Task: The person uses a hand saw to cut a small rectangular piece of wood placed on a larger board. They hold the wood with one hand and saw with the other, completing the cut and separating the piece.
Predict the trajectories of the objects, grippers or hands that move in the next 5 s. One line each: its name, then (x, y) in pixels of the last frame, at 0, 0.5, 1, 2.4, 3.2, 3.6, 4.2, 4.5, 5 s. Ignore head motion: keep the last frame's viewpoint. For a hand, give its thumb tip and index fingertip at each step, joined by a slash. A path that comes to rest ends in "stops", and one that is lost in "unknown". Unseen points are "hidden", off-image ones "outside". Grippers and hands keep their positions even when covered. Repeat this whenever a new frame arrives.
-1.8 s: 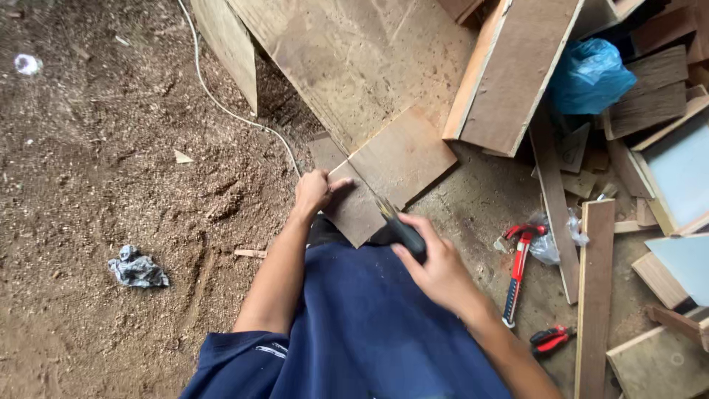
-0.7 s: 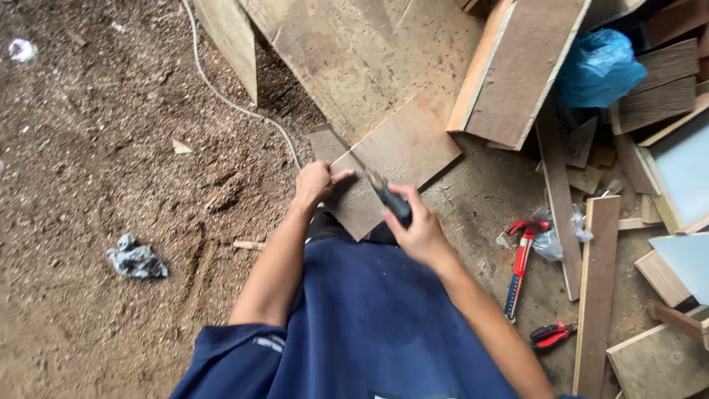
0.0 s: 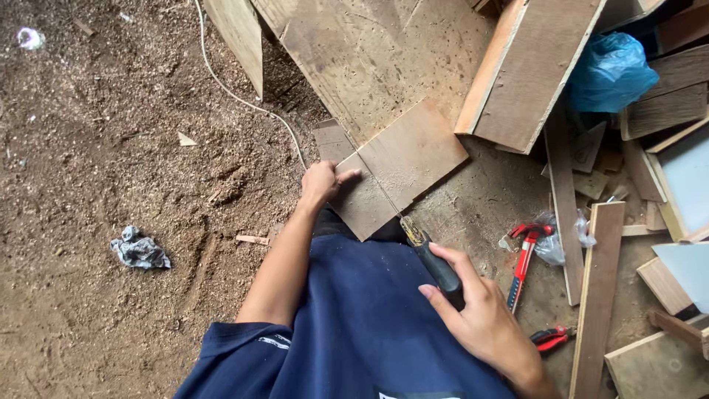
hand saw with black handle: (410, 229) (374, 169) (376, 183) (374, 178) (372, 178) (377, 188) (395, 209) (399, 214) (379, 183)
small rectangular plywood piece: (364, 201) (360, 199) (360, 209) (356, 207) (356, 204) (355, 206) (352, 192) stops
left hand: (357, 174)/(335, 184) (359, 175)/(339, 179) (359, 182)/(340, 183) (353, 166)/(338, 174) (351, 158)/(336, 179) (351, 157)/(338, 176) (342, 143)/(328, 165) stops
right hand: (423, 290)/(434, 244) (379, 202)/(388, 179) (387, 213)/(395, 187) (386, 206)/(397, 202) (387, 219)/(395, 215) (390, 229)/(399, 224) (414, 261)/(423, 247) (413, 261)/(427, 253) (388, 218)/(398, 213)

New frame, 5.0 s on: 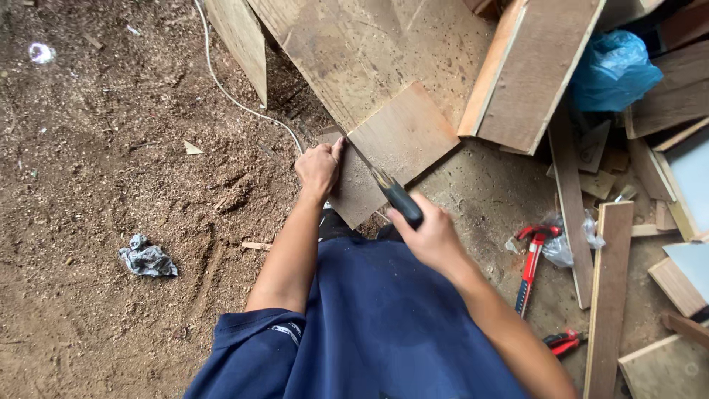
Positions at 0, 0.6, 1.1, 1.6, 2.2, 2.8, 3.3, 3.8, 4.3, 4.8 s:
hand saw with black handle: (380, 177) (366, 167) (390, 189) (387, 197) (368, 169) (377, 178) (395, 198) (366, 163) (384, 189) (397, 203)
right hand: (389, 211)/(400, 207) (371, 198)/(382, 190) (401, 227)/(411, 219) (407, 251)/(420, 225) (383, 208)/(386, 180) (398, 224)/(398, 197) (422, 262)/(422, 218) (378, 198)/(381, 172) (396, 235)/(401, 200) (418, 254)/(422, 218)

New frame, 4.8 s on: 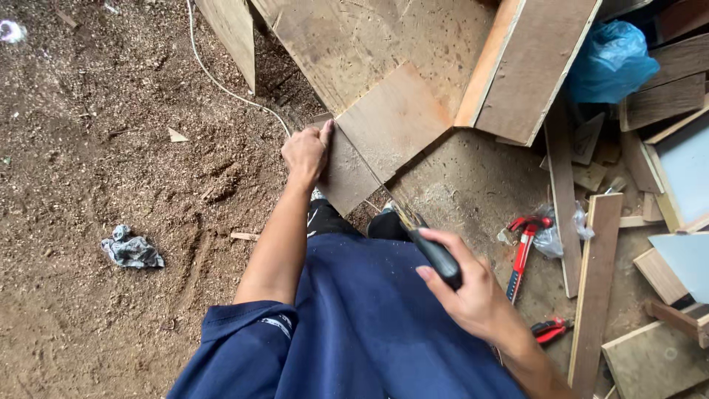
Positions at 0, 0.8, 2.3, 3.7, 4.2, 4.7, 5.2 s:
hand saw with black handle: (400, 209) (389, 197) (381, 173) (390, 189) (369, 161) (376, 171) (403, 204)
left hand: (332, 120)/(319, 147) (333, 121)/(319, 147) (349, 154)/(324, 152) (350, 155)/(327, 145) (350, 153)/(326, 144) stops
right hand: (421, 264)/(426, 226) (406, 245)/(412, 212) (403, 224)/(405, 201) (407, 228)/(412, 194) (379, 200)/(384, 167) (386, 206)/(393, 178) (423, 260)/(428, 222)

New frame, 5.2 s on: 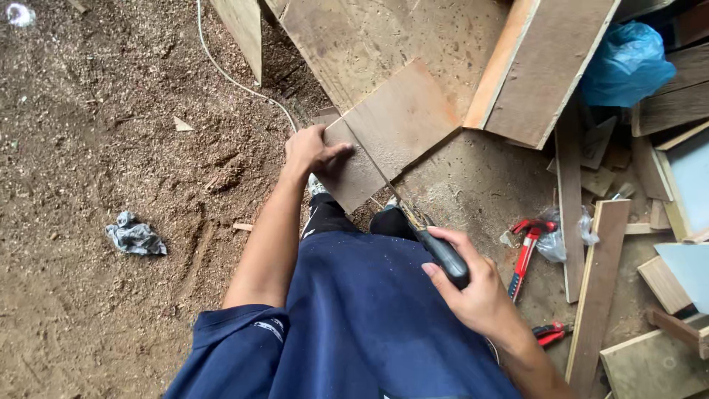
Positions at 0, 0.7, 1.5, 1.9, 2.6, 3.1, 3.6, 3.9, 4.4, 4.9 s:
hand saw with black handle: (405, 208) (390, 190) (391, 193) (372, 165) (400, 190) (393, 194) (371, 164) (386, 176) (397, 203) (402, 196)
left hand: (352, 147)/(324, 138) (348, 150)/(322, 143) (350, 149)/(322, 144) (349, 148)/(323, 139) (349, 145)/(321, 136) (350, 147)/(321, 140) (349, 149)/(324, 143) (343, 134)/(322, 145) (353, 156)/(321, 148) (353, 157)/(323, 149)
right hand: (424, 267)/(431, 228) (416, 246)/(419, 206) (417, 245)/(419, 208) (386, 212)/(390, 181) (419, 240)/(428, 199) (423, 255)/(434, 220) (394, 208)/(396, 181) (419, 225)/(427, 195) (423, 263)/(443, 249) (434, 243)/(450, 232)

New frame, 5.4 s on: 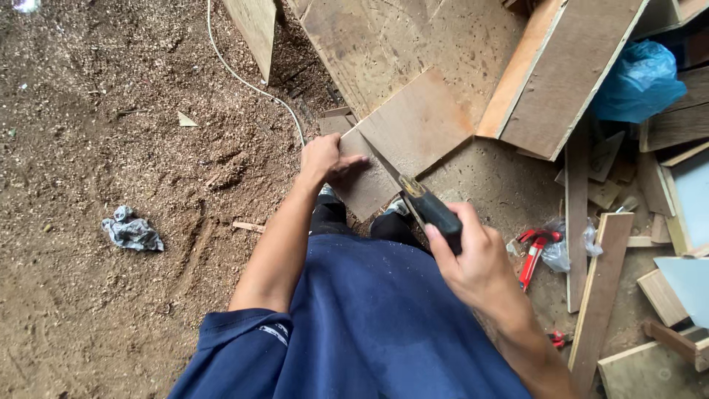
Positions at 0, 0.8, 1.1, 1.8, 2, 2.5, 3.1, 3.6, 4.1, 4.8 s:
hand saw with black handle: (407, 184) (396, 171) (395, 174) (392, 169) (399, 173) (406, 178) (425, 199) (424, 198) (422, 197) (399, 181)
right hand: (429, 226)/(441, 208) (421, 213)/(431, 197) (411, 206)/(425, 194) (404, 206)/(417, 198) (411, 210)/(425, 201) (425, 219)/(436, 213) (448, 239)/(462, 231) (452, 251)/(463, 227) (451, 241)/(463, 225) (416, 223)/(427, 211)

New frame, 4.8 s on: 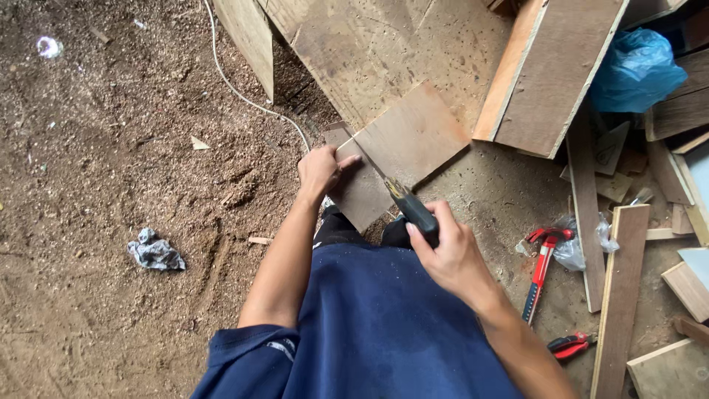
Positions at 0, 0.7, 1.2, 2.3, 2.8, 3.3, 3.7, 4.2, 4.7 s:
hand saw with black handle: (392, 186) (415, 200) (429, 208) (396, 185) (460, 206) (481, 154) (464, 137) (434, 126) (434, 126)
small rectangular plywood piece: (361, 190) (363, 190) (364, 189) (358, 187) (371, 189) (409, 166) (413, 198) (456, 204) (468, 227)
left hand: (361, 158)/(338, 165) (361, 159)/(337, 162) (359, 157)/(333, 163) (351, 156)/(331, 159) (355, 147)/(354, 154) (397, 131)/(394, 143) (406, 154)/(396, 159) (443, 198)/(436, 152) (494, 202)/(495, 151)
right hand: (412, 227)/(423, 215) (434, 244)/(449, 227) (457, 251)/(473, 234) (413, 209)/(424, 191) (481, 255)/(492, 233) (471, 233)/(484, 230) (473, 219)/(487, 207) (477, 222)/(475, 217) (493, 248)/(487, 240)

